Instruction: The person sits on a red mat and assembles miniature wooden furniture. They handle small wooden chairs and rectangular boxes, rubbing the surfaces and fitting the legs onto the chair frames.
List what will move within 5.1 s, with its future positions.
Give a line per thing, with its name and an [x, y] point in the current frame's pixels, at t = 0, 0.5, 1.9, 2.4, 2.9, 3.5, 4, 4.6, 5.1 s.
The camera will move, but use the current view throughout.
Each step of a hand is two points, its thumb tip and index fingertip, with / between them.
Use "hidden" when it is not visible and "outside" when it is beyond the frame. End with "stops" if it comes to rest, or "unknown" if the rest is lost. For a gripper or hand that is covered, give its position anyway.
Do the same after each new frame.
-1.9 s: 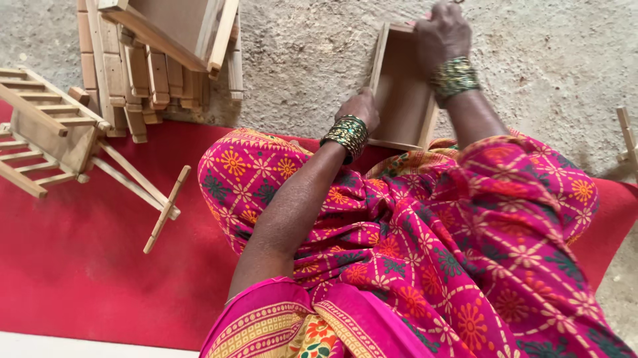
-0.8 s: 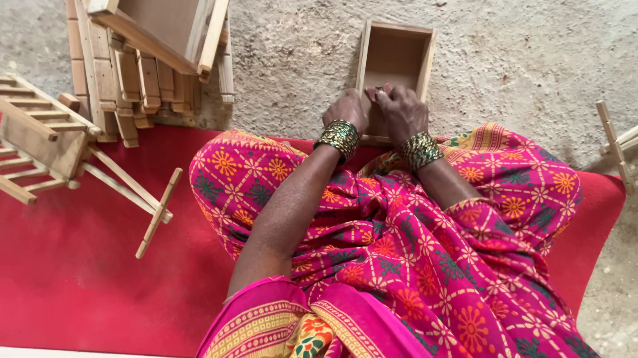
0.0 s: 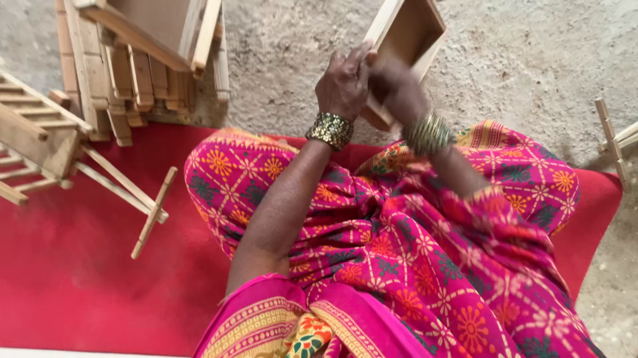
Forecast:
shallow rectangular wooden box: [401, 58] [401, 61] [399, 60] [398, 63] [396, 58] [398, 64] [401, 56] [393, 61] [387, 73]
small reddish-brown sandpaper piece: hidden hidden hidden [432, 47] [417, 68] [399, 94] outside [371, 102] [445, 73]
left hand: [369, 56]/[368, 40] [382, 63]/[372, 37] [376, 62]/[366, 42] [381, 81]/[367, 42] [366, 83]/[370, 38] [370, 81]/[361, 42] [384, 69]/[372, 37] [352, 59]/[325, 49] [385, 119]/[374, 107]
right hand: [373, 77]/[367, 70] [404, 78]/[401, 77] [403, 44]/[398, 35] [442, 29]/[432, 28] unknown

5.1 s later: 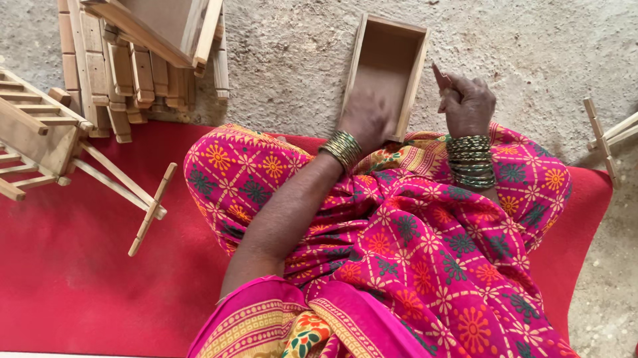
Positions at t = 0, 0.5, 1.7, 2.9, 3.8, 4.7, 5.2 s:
shallow rectangular wooden box: [385, 78] [395, 57] [383, 77] [388, 74] [380, 72] stops
small reddish-brown sandpaper piece: [440, 78] [452, 66] [430, 35] [439, 33] [405, 41] [378, 19] [390, 63]
left hand: [383, 122]/[372, 110] [414, 109]/[399, 103] [320, 33]/[332, 66] [319, 28]/[329, 56] [315, 33]/[324, 54] [311, 25]/[334, 48] [317, 30]/[322, 42]
right hand: [447, 90]/[446, 76] [459, 82]/[461, 63] [432, 42]/[433, 45] [440, 42]/[441, 30] [396, 62]/[396, 56] [378, 41]/[376, 31] [380, 76]/[384, 76]

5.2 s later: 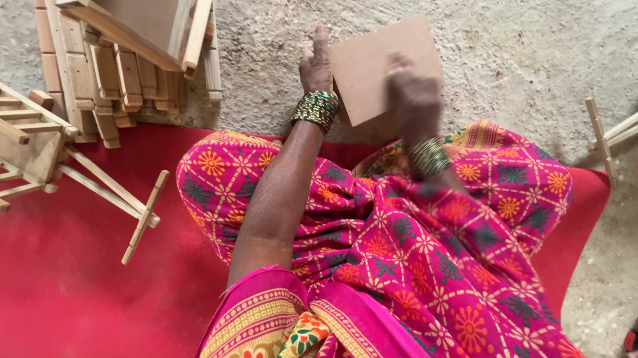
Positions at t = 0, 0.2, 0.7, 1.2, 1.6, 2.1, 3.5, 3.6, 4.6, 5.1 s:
small reddish-brown sandpaper piece: [399, 63] [380, 75] [342, 89] [377, 78] [382, 62] [403, 38] [429, 55] [433, 45] [436, 68] [425, 24]
left hand: [319, 25]/[323, 38] [319, 26]/[327, 35] [307, 24]/[329, 47] [305, 27]/[327, 44] [308, 31]/[329, 60] [311, 30]/[337, 52] [329, 34]/[334, 41] [330, 34]/[334, 42] [330, 32]/[335, 43] [331, 31]/[331, 53]
right hand: [388, 77]/[392, 76] [386, 95]/[383, 87] [345, 104]/[344, 93] [383, 92]/[385, 84] [379, 85]/[379, 74] [393, 63]/[392, 48] [426, 64]/[424, 58] [428, 53]/[425, 47] [432, 73]/[430, 68] [425, 33]/[419, 23]

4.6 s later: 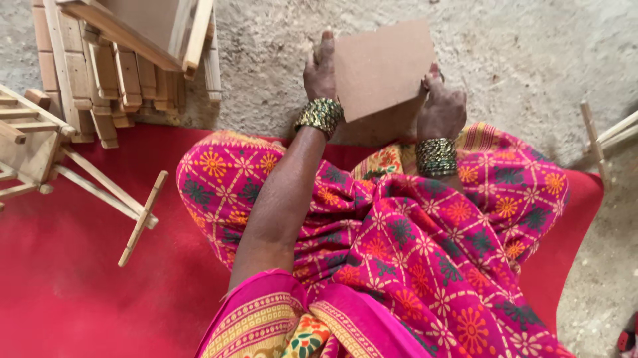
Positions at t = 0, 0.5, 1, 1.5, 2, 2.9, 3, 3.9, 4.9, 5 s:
shallow rectangular wooden box: [384, 70] [381, 69] [379, 69] [379, 69] [382, 70] [394, 74] [399, 74] [400, 85] [393, 91] [394, 90]
small reddish-brown sandpaper piece: [435, 71] [425, 27] [386, 16] [381, 34] [386, 76] [455, 51] [473, 39] [420, 51] [444, 68] [446, 66]
left hand: [330, 34]/[335, 45] [331, 33]/[331, 55] [300, 37]/[335, 44] [296, 37]/[331, 38] [315, 35]/[338, 48] [325, 38]/[343, 44] [332, 39]/[349, 52] [330, 35]/[347, 68] [314, 37]/[345, 60] [314, 38]/[345, 62]
right hand: [431, 76]/[429, 71] [424, 36]/[419, 26] [382, 33]/[380, 21] [382, 55]/[380, 46] [391, 92]/[389, 90] [454, 73]/[456, 55] [471, 63]/[475, 47] [429, 67]/[428, 61] [445, 86]/[435, 75] [446, 83]/[436, 72]

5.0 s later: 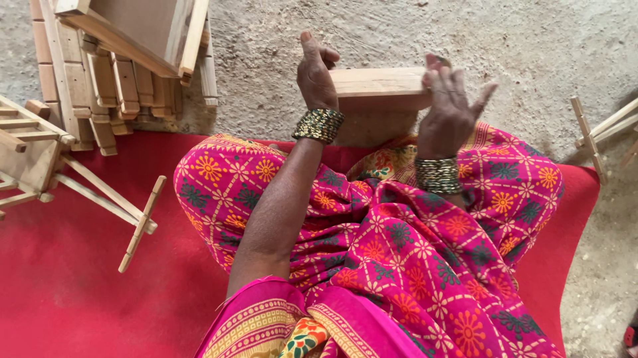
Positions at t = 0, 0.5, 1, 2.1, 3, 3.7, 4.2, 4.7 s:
shallow rectangular wooden box: [385, 89] [387, 92] [391, 98] [387, 77] [388, 86] [392, 70] [391, 65] [398, 72]
small reddish-brown sandpaper piece: [436, 63] [446, 64] [461, 70] [435, 88] [429, 104] [434, 87] hidden hidden
left hand: [302, 39]/[335, 62] [325, 41]/[330, 43] [407, 85]/[381, 75] [398, 92]/[376, 54] [405, 95]/[370, 61] [390, 79]/[352, 64] [365, 53]/[347, 66] [377, 63]/[357, 77]
right hand: [437, 80]/[426, 70] [445, 84]/[438, 68] [466, 92]/[470, 73] [435, 85]/[435, 61] [430, 82]/[431, 69] [446, 83]/[447, 60] [398, 106]/[389, 96] [422, 105]/[412, 91]

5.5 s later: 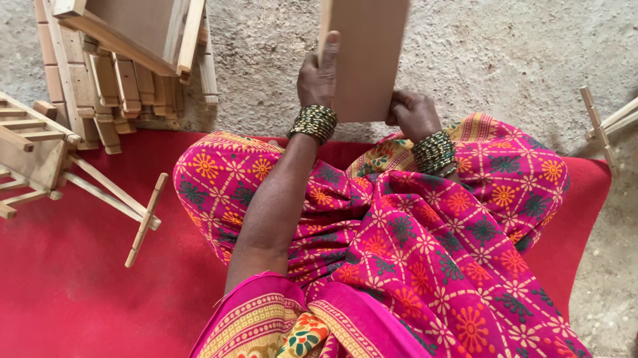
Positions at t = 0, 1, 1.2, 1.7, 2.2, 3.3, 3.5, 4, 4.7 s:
shallow rectangular wooden box: [363, 52] [360, 41] [359, 40] [362, 46] [363, 43] [365, 49] [367, 51] [367, 53] [358, 68]
small reddish-brown sandpaper piece: hidden [388, 63] [384, 66] [430, 51] [367, 84] [436, 58] [388, 85] [416, 72] [420, 83]
left hand: [332, 38]/[331, 67] [332, 42]/[352, 41] [330, 42]/[349, 40] [340, 47]/[352, 48] [334, 46]/[353, 47] [334, 53]/[353, 49] [332, 53]/[355, 48] [336, 59]/[355, 53] [323, 72]/[341, 68]
right hand: [399, 105]/[386, 95] [394, 92]/[394, 72] [378, 97]/[385, 74] [419, 75]/[423, 69] [362, 109]/[367, 100] [426, 79]/[433, 74] [384, 104]/[389, 102] [405, 99]/[410, 92] [419, 93]/[417, 86]

